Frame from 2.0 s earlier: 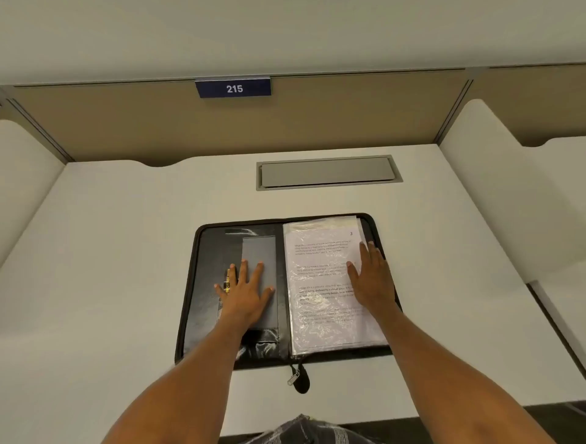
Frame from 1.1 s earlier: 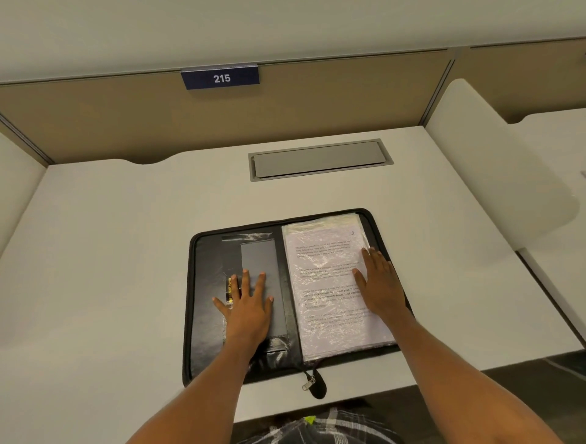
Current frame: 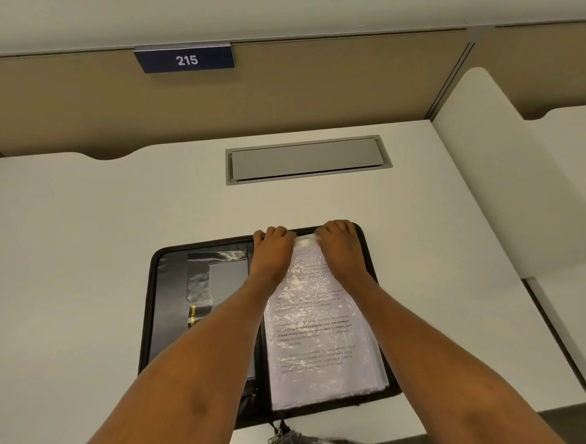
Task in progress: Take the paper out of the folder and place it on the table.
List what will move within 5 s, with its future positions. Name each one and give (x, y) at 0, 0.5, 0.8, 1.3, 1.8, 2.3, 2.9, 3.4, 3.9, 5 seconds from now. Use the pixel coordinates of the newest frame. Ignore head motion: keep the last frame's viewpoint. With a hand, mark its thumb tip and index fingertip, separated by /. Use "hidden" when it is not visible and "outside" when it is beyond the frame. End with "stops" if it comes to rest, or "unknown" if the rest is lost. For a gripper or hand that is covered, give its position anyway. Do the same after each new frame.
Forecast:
printed paper sheet: (320, 320) (320, 320) (320, 320) (320, 319) (315, 311) (313, 290) (306, 221) (289, 178) (222, 232) (87, 336)
left hand: (283, 247)/(293, 237) (289, 240)/(290, 239) (286, 245)/(289, 241) (286, 249)/(289, 244) (315, 289)/(320, 272) (332, 310)/(336, 280) (333, 309)/(338, 280) (312, 282)/(306, 255) (197, 244)/(196, 234) (54, 332)/(49, 324)
right hand: (322, 241)/(319, 236) (322, 236)/(322, 234) (312, 228)/(304, 224) (305, 241)/(303, 243) (308, 232)/(306, 236) (309, 220)/(303, 221) (321, 149)/(317, 149) (300, 127)/(298, 126) (239, 176)/(235, 159) (141, 328)/(147, 319)

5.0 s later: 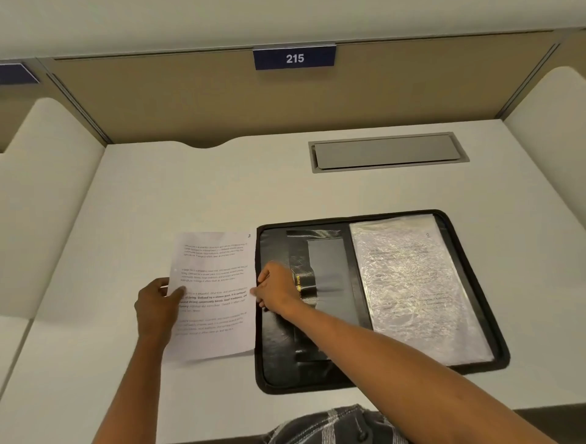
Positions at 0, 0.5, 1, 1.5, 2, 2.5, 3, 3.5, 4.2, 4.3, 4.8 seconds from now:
printed paper sheet: (213, 293) (203, 291) (203, 285) stops
clear plastic sleeve: (417, 287) (417, 287) (417, 287) (417, 287) (417, 287) (401, 276) (320, 299) (314, 301) stops
left hand: (183, 289)/(176, 283) (231, 298)/(221, 276) (246, 282)/(235, 264) (372, 271)/(370, 250) (400, 277)/(397, 258) (407, 255)/(404, 264) (289, 281)/(293, 287) (274, 289)/(273, 289) (401, 300)/(403, 282) (400, 285)/(402, 271) (392, 220)/(391, 214)
right hand: (256, 291)/(262, 283) (247, 289)/(248, 287) (313, 273)/(311, 262) (414, 295)/(426, 270) (436, 337)/(444, 296) (396, 347)/(373, 306) (395, 318)/(393, 296) (404, 314)/(406, 295) (442, 264)/(450, 257) (447, 263)/(451, 257) (457, 257)/(457, 256)

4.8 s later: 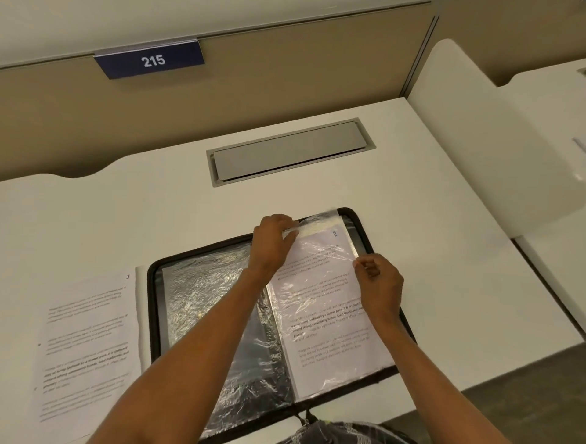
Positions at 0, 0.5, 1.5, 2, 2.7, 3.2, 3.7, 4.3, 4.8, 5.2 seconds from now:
printed paper sheet: (330, 308) (330, 308) (329, 307) (326, 295) (300, 217) (271, 148) (225, 190) (150, 303) (73, 373) (76, 362)
left hand: (294, 231)/(295, 224) (297, 230)/(298, 228) (302, 238)/(309, 236) (311, 231)/(315, 233) (283, 154)/(281, 154) (249, 87)/(249, 85) (198, 136)/(201, 135) (103, 320)/(114, 309) (31, 387)/(33, 384) (32, 376)/(23, 374)
right hand: (358, 263)/(358, 262) (357, 266)/(359, 265) (360, 263)/(361, 262) (351, 267)/(360, 261) (355, 280)/(360, 272) (358, 277)/(365, 268) (277, 207)/(286, 178) (178, 295)/(182, 279) (135, 370)/(134, 362) (131, 362)/(132, 351)

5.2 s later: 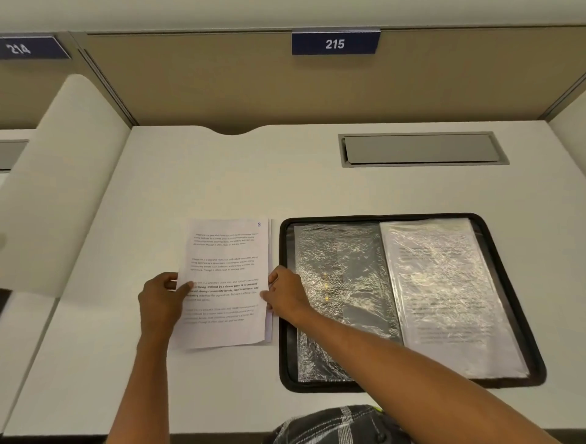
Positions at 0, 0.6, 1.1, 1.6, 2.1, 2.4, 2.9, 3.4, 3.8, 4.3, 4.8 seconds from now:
clear plastic sleeve: (449, 294) (449, 294) (449, 294) (447, 299) (431, 280) (375, 296) (344, 300) stops
left hand: (192, 282)/(183, 278) (247, 276)/(230, 257) (437, 339)/(438, 305) (446, 338)/(443, 309) (440, 278)/(440, 290) (367, 281)/(371, 289) (311, 286)/(314, 291) (366, 291)/(359, 272) (417, 260)/(409, 241) (410, 222)/(410, 220) (410, 224)/(409, 222)
right hand: (263, 296)/(269, 287) (342, 276)/(341, 277) (466, 308)/(477, 297) (505, 308)/(506, 308) (430, 310)/(435, 304) (426, 305)/(429, 306) (474, 325)/(474, 310) (486, 314)/(489, 303) (454, 265)/(452, 250) (452, 241)/(449, 227) (432, 202)/(423, 201)

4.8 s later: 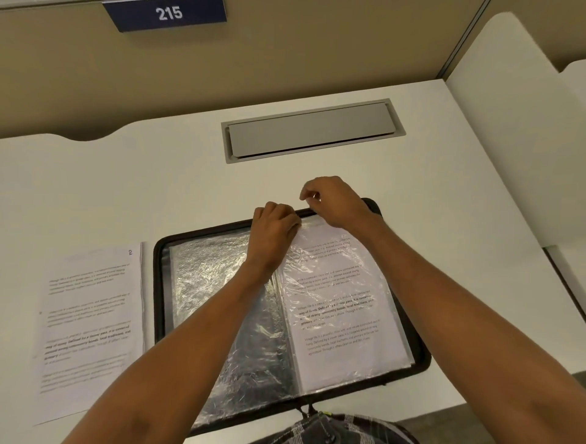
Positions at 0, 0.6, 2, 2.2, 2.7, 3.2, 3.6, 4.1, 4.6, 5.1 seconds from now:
printed paper sheet: (340, 300) (340, 301) (313, 164) (298, 146) (215, 232) (109, 267) (63, 327) (82, 334) (88, 334) (88, 334)
left hand: (296, 224)/(295, 222) (290, 236)/(291, 227) (354, 304)/(350, 272) (354, 302)/(351, 271) (203, 247)/(182, 229) (66, 296)/(69, 284) (9, 344)/(17, 348) (27, 344)/(22, 341) (84, 327)/(56, 312) (300, 329)/(293, 293)
right hand: (311, 198)/(303, 198) (313, 228)/(306, 230) (320, 103)/(317, 104) (312, 86)/(305, 89) (241, 184)/(224, 188) (156, 234)/(183, 184) (122, 320)/(125, 310) (144, 323)/(138, 318) (163, 308)/(162, 302) (324, 315)/(327, 290)

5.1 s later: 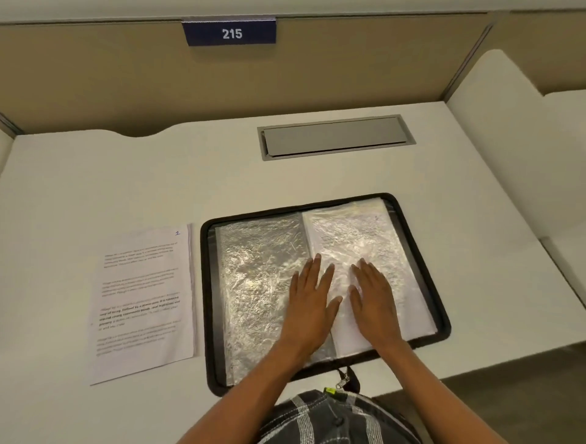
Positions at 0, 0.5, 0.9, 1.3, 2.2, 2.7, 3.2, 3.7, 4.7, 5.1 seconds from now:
clear plastic sleeve: (365, 276) (365, 276) (364, 275) (364, 274) (274, 292) stops
left hand: (340, 294)/(333, 264) (357, 298)/(348, 270) (359, 291)/(349, 268) (358, 289)/(348, 268) (255, 291)/(260, 291) (231, 295)/(224, 293) (292, 253)/(290, 241) (335, 212)/(333, 200) (331, 224)/(331, 220) (356, 248)/(352, 232)
right hand: (357, 286)/(358, 266) (403, 286)/(411, 274) (411, 284)/(414, 283) (410, 281)/(413, 284) (382, 288)/(385, 277) (409, 275)/(412, 266) (401, 253)/(407, 249) (379, 215)/(378, 209) (342, 213)/(337, 215) (348, 214)/(343, 217)

